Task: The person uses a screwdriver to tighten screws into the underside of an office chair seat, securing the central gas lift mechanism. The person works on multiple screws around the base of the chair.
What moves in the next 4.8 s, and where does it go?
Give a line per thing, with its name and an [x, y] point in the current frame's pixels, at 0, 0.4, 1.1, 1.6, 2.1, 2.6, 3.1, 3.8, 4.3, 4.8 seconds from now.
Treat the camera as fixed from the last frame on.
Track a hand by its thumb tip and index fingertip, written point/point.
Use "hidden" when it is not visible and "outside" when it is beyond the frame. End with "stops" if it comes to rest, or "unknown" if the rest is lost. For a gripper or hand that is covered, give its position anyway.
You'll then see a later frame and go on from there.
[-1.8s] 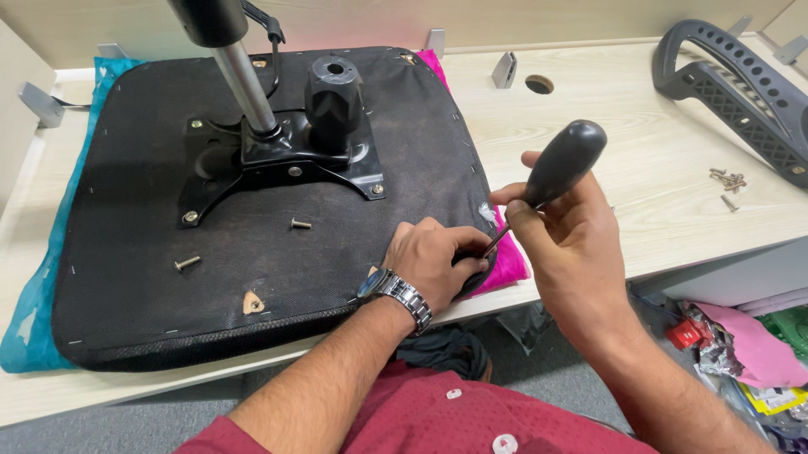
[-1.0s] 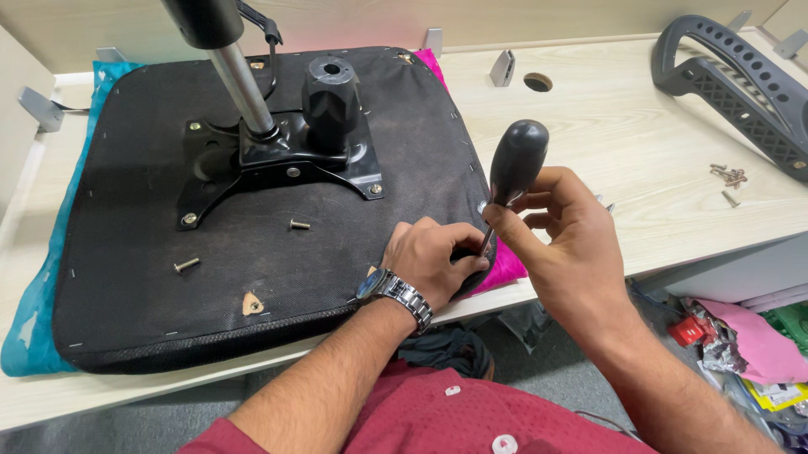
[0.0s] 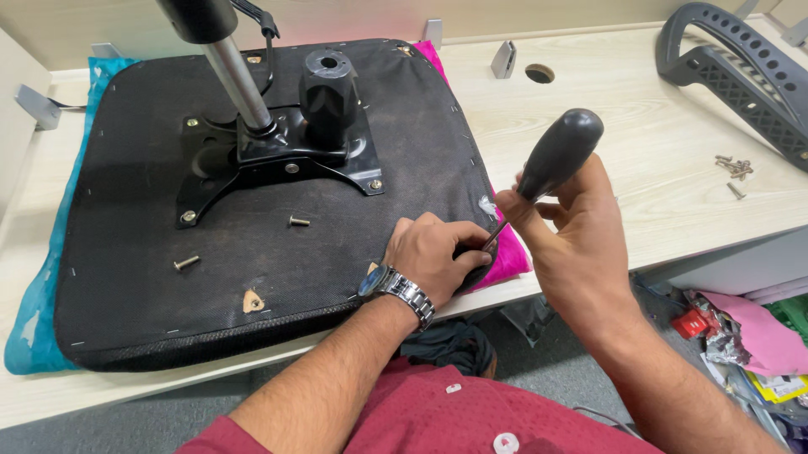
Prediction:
black-handled screwdriver: [545, 168] [539, 159] [531, 167] [554, 167] [544, 163] [554, 161] [564, 162] [549, 161] [573, 166] [543, 158]
right hand: [500, 197]/[530, 168] [510, 196]/[527, 166] [500, 202]/[522, 175] [503, 196]/[532, 165] [506, 197]/[522, 163] [519, 198]/[533, 155] [533, 201]/[539, 155] [506, 195]/[532, 152] [529, 193]/[533, 167] [508, 196]/[522, 160]

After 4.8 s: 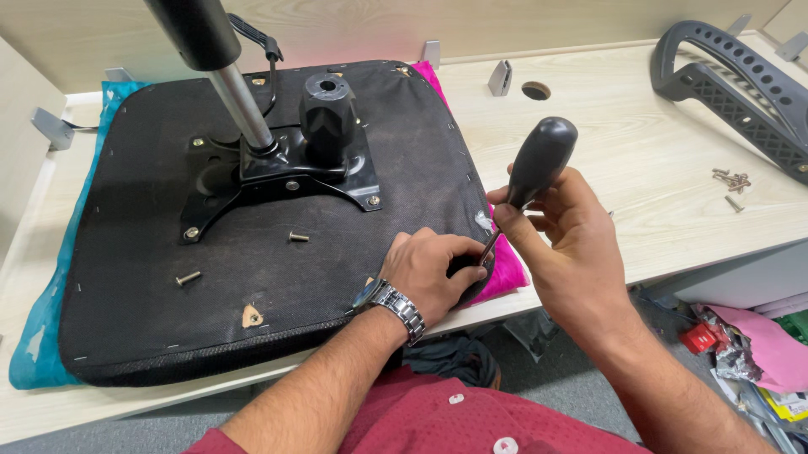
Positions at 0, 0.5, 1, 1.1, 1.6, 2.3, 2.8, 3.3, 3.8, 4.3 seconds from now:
black-handled screwdriver: [532, 174] [530, 169] [541, 174] [546, 177] [547, 177] [556, 182] [551, 185] [542, 177] [532, 170] [540, 171]
left hand: [485, 272]/[485, 259] [499, 256]/[499, 241] [499, 239]/[503, 230] [498, 236]/[504, 228] [496, 245]/[503, 236] [503, 235]/[510, 231] [499, 242]/[495, 237] [497, 245]/[501, 235] [498, 239]/[501, 233] [502, 235]/[503, 238]
right hand: [499, 211]/[512, 176] [501, 208]/[509, 163] [505, 211]/[518, 164] [510, 213]/[518, 165] [512, 212]/[525, 156] [505, 211]/[528, 170] [507, 212]/[517, 169] stops

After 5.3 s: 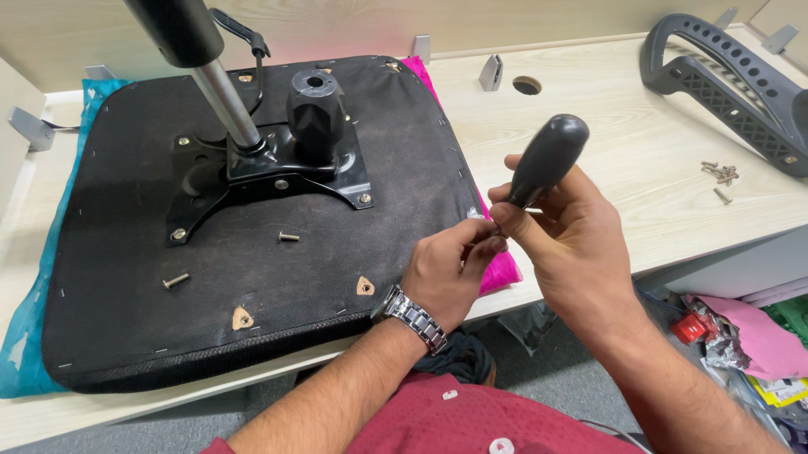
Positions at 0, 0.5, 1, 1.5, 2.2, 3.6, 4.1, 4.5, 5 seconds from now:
right hand: [497, 211]/[511, 165] [499, 210]/[512, 168] [501, 210]/[515, 162] [500, 206]/[513, 162] [498, 211]/[512, 152] [492, 218]/[501, 174] stops

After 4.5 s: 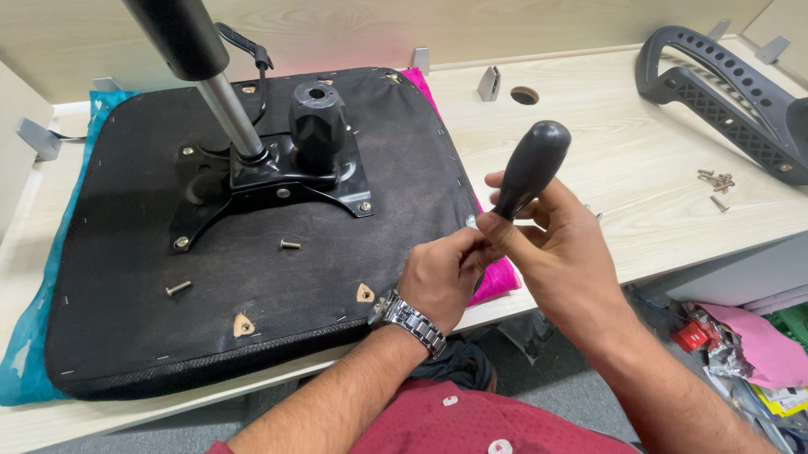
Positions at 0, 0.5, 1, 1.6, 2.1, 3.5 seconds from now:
black-handled screwdriver: [523, 178] [531, 185] [538, 187] [537, 184] [539, 185] [550, 182]
right hand: [487, 221]/[494, 186] [485, 226]/[496, 184] [484, 225]/[494, 183] [490, 227]/[501, 184] [487, 226]/[498, 193] [501, 227]/[512, 177]

